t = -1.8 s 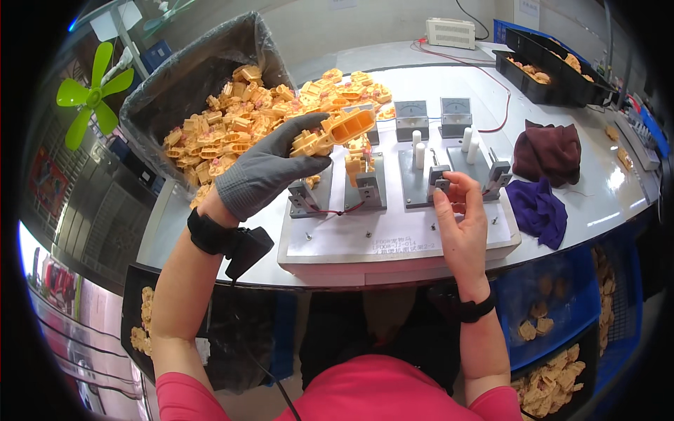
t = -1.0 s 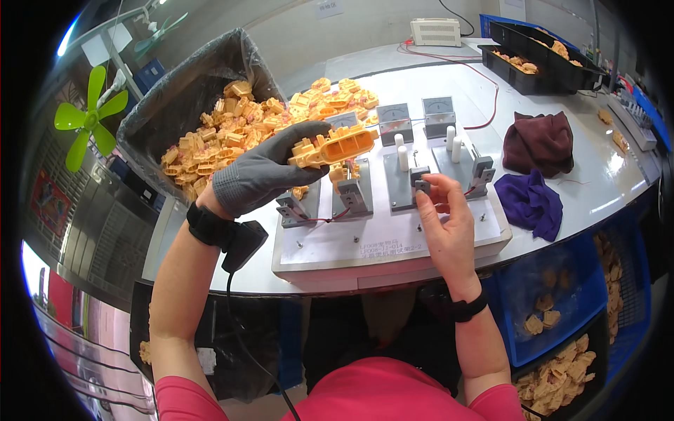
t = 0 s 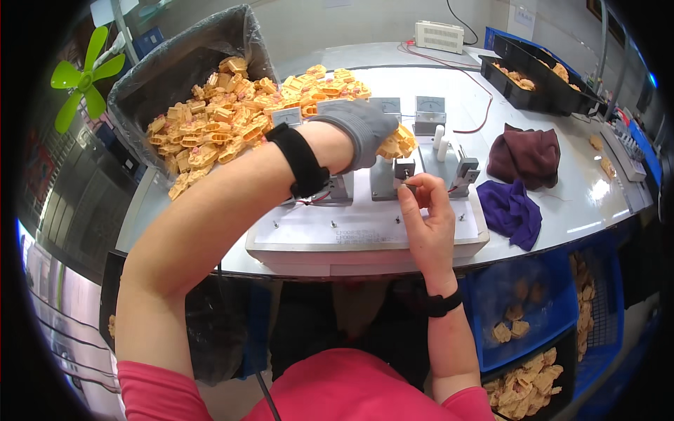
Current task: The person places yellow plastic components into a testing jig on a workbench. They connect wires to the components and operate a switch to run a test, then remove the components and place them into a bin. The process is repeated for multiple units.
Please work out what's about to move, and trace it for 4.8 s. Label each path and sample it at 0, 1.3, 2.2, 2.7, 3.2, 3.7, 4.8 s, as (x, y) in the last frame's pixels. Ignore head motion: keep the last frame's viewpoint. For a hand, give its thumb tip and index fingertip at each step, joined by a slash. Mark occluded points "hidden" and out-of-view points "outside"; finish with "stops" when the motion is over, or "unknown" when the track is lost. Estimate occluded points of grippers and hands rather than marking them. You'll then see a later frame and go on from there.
left hand: (369, 155)/(385, 130) (322, 197)/(352, 139) (253, 234)/(263, 218) (253, 235)/(263, 217) (256, 235)/(264, 216) (255, 235)/(263, 217) (248, 234)/(262, 220)
right hand: (401, 192)/(407, 183) (425, 186)/(441, 171) (419, 226)/(418, 219) (418, 224)/(421, 219) (355, 232)/(357, 224) (352, 225)/(356, 224) (345, 226)/(348, 224)

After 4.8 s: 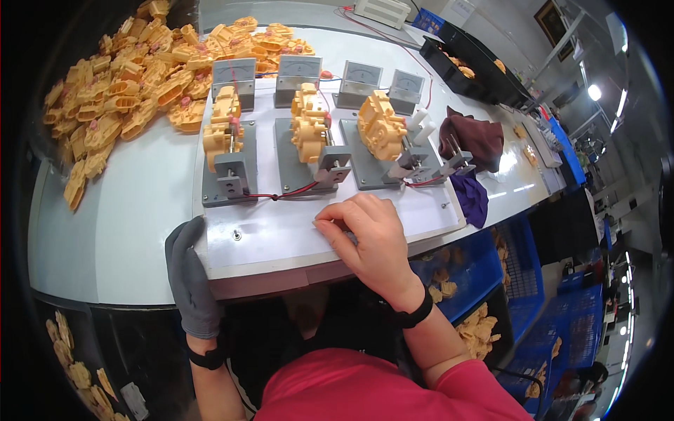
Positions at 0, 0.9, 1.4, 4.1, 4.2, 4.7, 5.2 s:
left hand: (188, 253)/(197, 223) (172, 246)/(180, 217) (173, 245)/(179, 215) unknown

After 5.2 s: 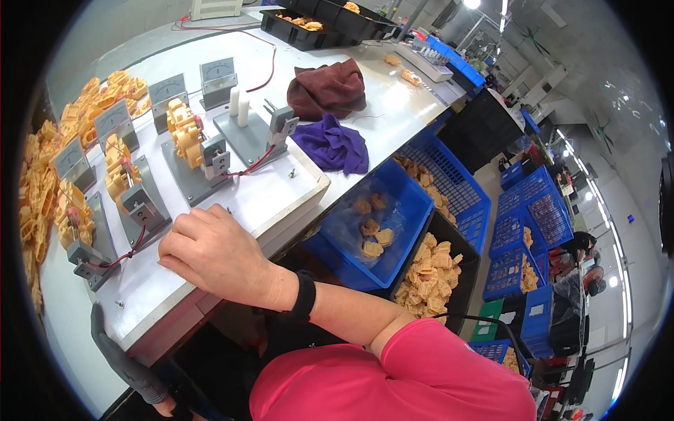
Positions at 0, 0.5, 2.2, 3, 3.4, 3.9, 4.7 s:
right hand: (167, 263)/(175, 257) (168, 260)/(174, 255) (224, 220)/(213, 210) (253, 203)/(248, 196) (252, 204)/(248, 197) (250, 206)/(244, 194) (193, 254)/(185, 248)

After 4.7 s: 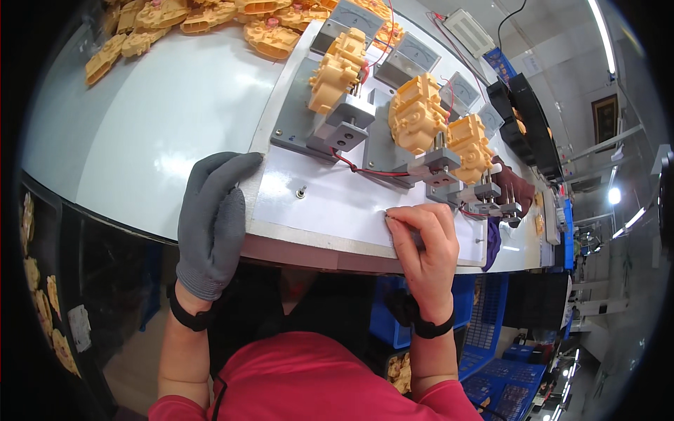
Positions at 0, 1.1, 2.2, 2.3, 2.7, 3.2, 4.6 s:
left hand: (233, 199)/(249, 157) (292, 201)/(294, 186) (290, 203)/(294, 187) (290, 203)/(294, 187) (290, 201)/(292, 187) (291, 202)/(291, 186) (284, 200)/(285, 183)

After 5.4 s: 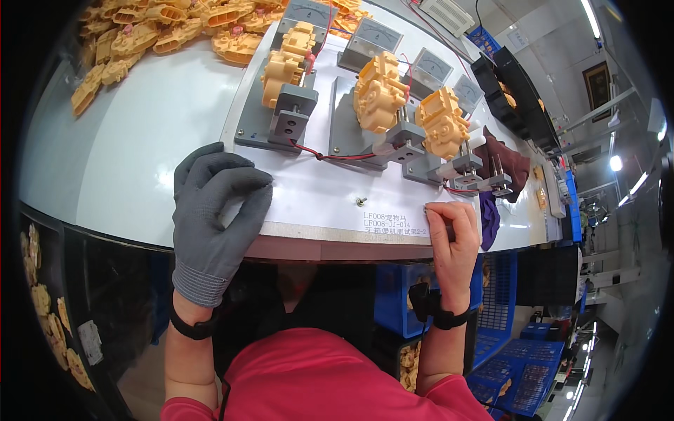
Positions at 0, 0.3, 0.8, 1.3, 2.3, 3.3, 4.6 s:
left hand: (256, 198)/(256, 182) (257, 198)/(257, 183) (259, 196)/(257, 181) (251, 214)/(253, 197) (290, 199)/(279, 191) (270, 205)/(270, 188) (241, 210)/(240, 194)
right hand: (429, 215)/(432, 209) (430, 214)/(432, 208) (441, 217)/(450, 205) (359, 220)/(367, 209) (383, 209)/(389, 206) (367, 219)/(375, 207) (350, 210)/(359, 202)

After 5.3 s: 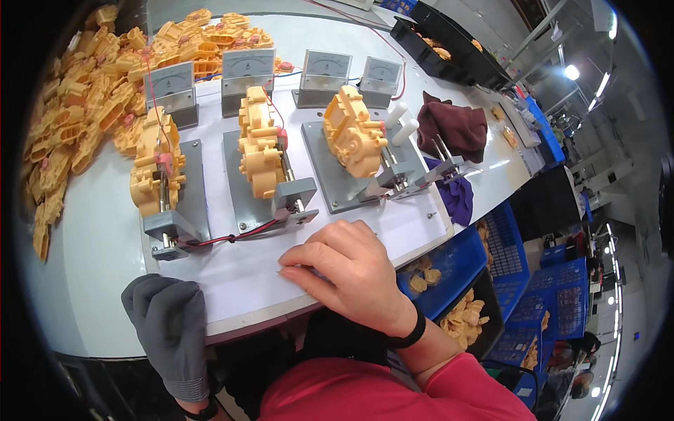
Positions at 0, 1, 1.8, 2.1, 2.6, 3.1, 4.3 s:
yellow plastic gearbox component: (156, 162) (168, 130) (401, 307) (473, 310) hidden hidden hidden
left hand: (193, 306)/(183, 295) (209, 146)/(174, 105) (342, 382)/(362, 309) (155, 317)/(135, 269) (160, 306)/(154, 273) (165, 328)/(156, 294) (174, 332)/(164, 298)
right hand: (289, 271)/(292, 262) (190, 302)/(173, 247) (411, 307)/(404, 290) (465, 310)/(476, 305) (412, 264)/(415, 249) (293, 273)/(297, 266) (296, 273)/(294, 261)

